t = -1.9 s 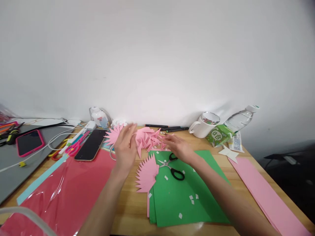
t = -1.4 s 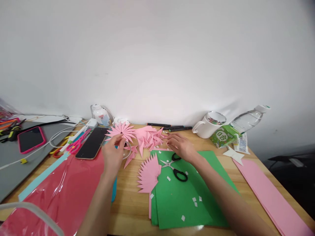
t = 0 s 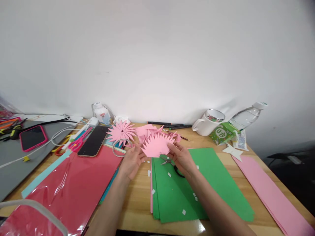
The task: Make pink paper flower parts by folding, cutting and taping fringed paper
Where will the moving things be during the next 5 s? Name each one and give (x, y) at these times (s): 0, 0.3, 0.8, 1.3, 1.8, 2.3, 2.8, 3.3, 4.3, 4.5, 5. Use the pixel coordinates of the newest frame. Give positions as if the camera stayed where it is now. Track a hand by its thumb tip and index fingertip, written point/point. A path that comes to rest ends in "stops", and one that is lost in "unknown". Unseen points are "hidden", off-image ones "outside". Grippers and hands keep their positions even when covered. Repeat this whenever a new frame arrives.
pink spiky paper fan: (157, 146) (159, 140) (161, 141) (161, 143) (169, 140) (170, 140) (170, 141) (167, 142) stops
left hand: (140, 140)/(147, 143) (161, 147)/(156, 144) (164, 148)/(159, 144) (164, 149)/(157, 144) (153, 143)/(148, 136) (156, 147)/(156, 137) (157, 149)/(157, 137) (159, 150)/(159, 137) (163, 152)/(163, 141) (165, 153)/(165, 141) (167, 155)/(167, 143)
right hand: (167, 143)/(167, 142) (165, 148)/(165, 144) (164, 149)/(168, 148) (162, 152)/(164, 145) (170, 146)/(172, 145) (169, 146)/(173, 146) (167, 148)/(170, 148) (165, 149)/(168, 150) (161, 153)/(164, 149) stops

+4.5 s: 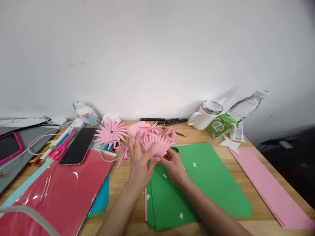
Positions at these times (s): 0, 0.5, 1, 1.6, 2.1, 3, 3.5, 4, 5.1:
left hand: (158, 156)/(157, 142) (160, 158)/(160, 144) (161, 160)/(161, 146) (165, 163)/(166, 150) (140, 151)/(130, 136) (157, 152)/(153, 150) (155, 151)/(151, 149) (156, 151)/(152, 151) (157, 152)/(153, 150)
right hand: (153, 157)/(157, 152) (153, 158)/(157, 153) (154, 159)/(157, 153) (153, 160)/(157, 154) (158, 151)/(160, 148) (163, 147)/(162, 146) (163, 148)/(165, 147) (160, 150)/(165, 150) (166, 145)/(164, 141)

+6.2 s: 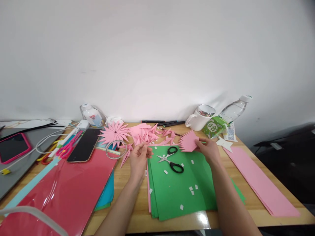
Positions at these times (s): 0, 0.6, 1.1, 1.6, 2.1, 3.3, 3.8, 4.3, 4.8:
black-handled scissors: (168, 160) (168, 160) (167, 162) (158, 156) stops
folded pink paper petal: (167, 141) (167, 141) (167, 141) (150, 145) (150, 148) (151, 149) (145, 146) stops
folded pink paper petal: hidden hidden (171, 138) (169, 138) (161, 138) (161, 138) (161, 138) (160, 141) (161, 144)
left hand: (149, 144)/(148, 144) (163, 164)/(164, 154) (155, 164)/(161, 163) (151, 148)/(153, 147) (154, 148)/(153, 150) (155, 149)/(152, 153) (150, 145)/(148, 150) (149, 145)/(147, 147) (150, 145)/(148, 147)
right hand: (194, 139)/(194, 140) (189, 136)/(187, 135) (175, 135)/(171, 133) (173, 137)/(172, 134) (154, 149)/(152, 148) (150, 155)/(153, 154) (164, 144)/(161, 144) (168, 144)/(166, 143) (167, 146)/(163, 142)

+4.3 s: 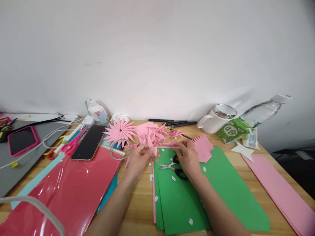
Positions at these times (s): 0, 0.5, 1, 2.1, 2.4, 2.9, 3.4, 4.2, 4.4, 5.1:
folded pink paper petal: (153, 147) (153, 148) (154, 149) (157, 149) stops
folded pink paper petal: (169, 144) (170, 147) (170, 144) (163, 149) (163, 150) (162, 151) stops
left hand: (157, 148)/(154, 149) (158, 149)/(155, 150) (159, 150)/(157, 151) (161, 152)/(161, 154) (160, 150)/(161, 153) (162, 151)/(161, 155) (161, 151)/(160, 156) (168, 161)/(162, 150) (167, 159)/(162, 150) (164, 155)/(159, 157)
right hand: (177, 147)/(174, 145) (175, 148)/(171, 143) (172, 146)/(170, 145) (161, 156)/(162, 152) (161, 157)/(162, 151) (161, 158)/(160, 153) (159, 160)/(160, 155) (162, 158)/(162, 153) (161, 160)/(162, 154) (158, 160)/(159, 155)

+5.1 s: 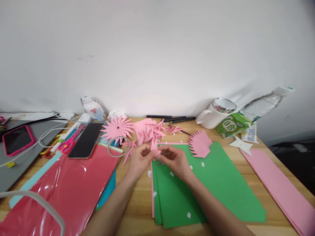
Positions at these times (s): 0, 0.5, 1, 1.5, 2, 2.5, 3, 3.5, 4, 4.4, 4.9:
left hand: (162, 151)/(157, 153) (157, 147)/(154, 134) (157, 147)/(156, 140) (156, 146)/(155, 139) (156, 147)/(155, 140) (158, 148)/(154, 142) (156, 146)/(153, 140) (154, 145)/(152, 148) (154, 145)/(152, 147) (154, 145)/(151, 147) (157, 145)/(154, 149)
right hand: (155, 157)/(156, 151) (154, 163)/(157, 160) (156, 159)/(154, 148) (156, 160)/(154, 150) (157, 159)/(155, 160) (157, 159)/(156, 161) (158, 155)/(159, 153) stops

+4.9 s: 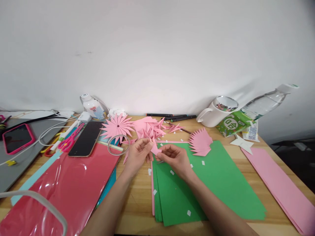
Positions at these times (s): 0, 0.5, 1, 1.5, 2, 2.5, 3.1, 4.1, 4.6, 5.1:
folded pink paper petal: (155, 148) (154, 144) (148, 139) (150, 141) (151, 141) (153, 142) (155, 144) stops
folded pink paper petal: (156, 149) (155, 145) (150, 141) (152, 143) (153, 143) (154, 143) (156, 145) stops
folded pink paper petal: (175, 128) (175, 128) (172, 129) (167, 146) (166, 147) (162, 151) (165, 144) (161, 145) (160, 145) (159, 144)
left hand: (157, 144)/(154, 147) (160, 149)/(158, 153) (155, 144)/(151, 148) (156, 145)/(155, 148) (158, 146)/(156, 150) (160, 147)/(157, 152) (162, 150)/(159, 153) stops
right hand: (157, 155)/(160, 152) (160, 150)/(163, 151) (180, 136)/(171, 131) (168, 144)/(167, 139) (166, 146)/(164, 141) (163, 148)/(162, 145) (164, 148)/(166, 145) (161, 152)/(164, 148) stops

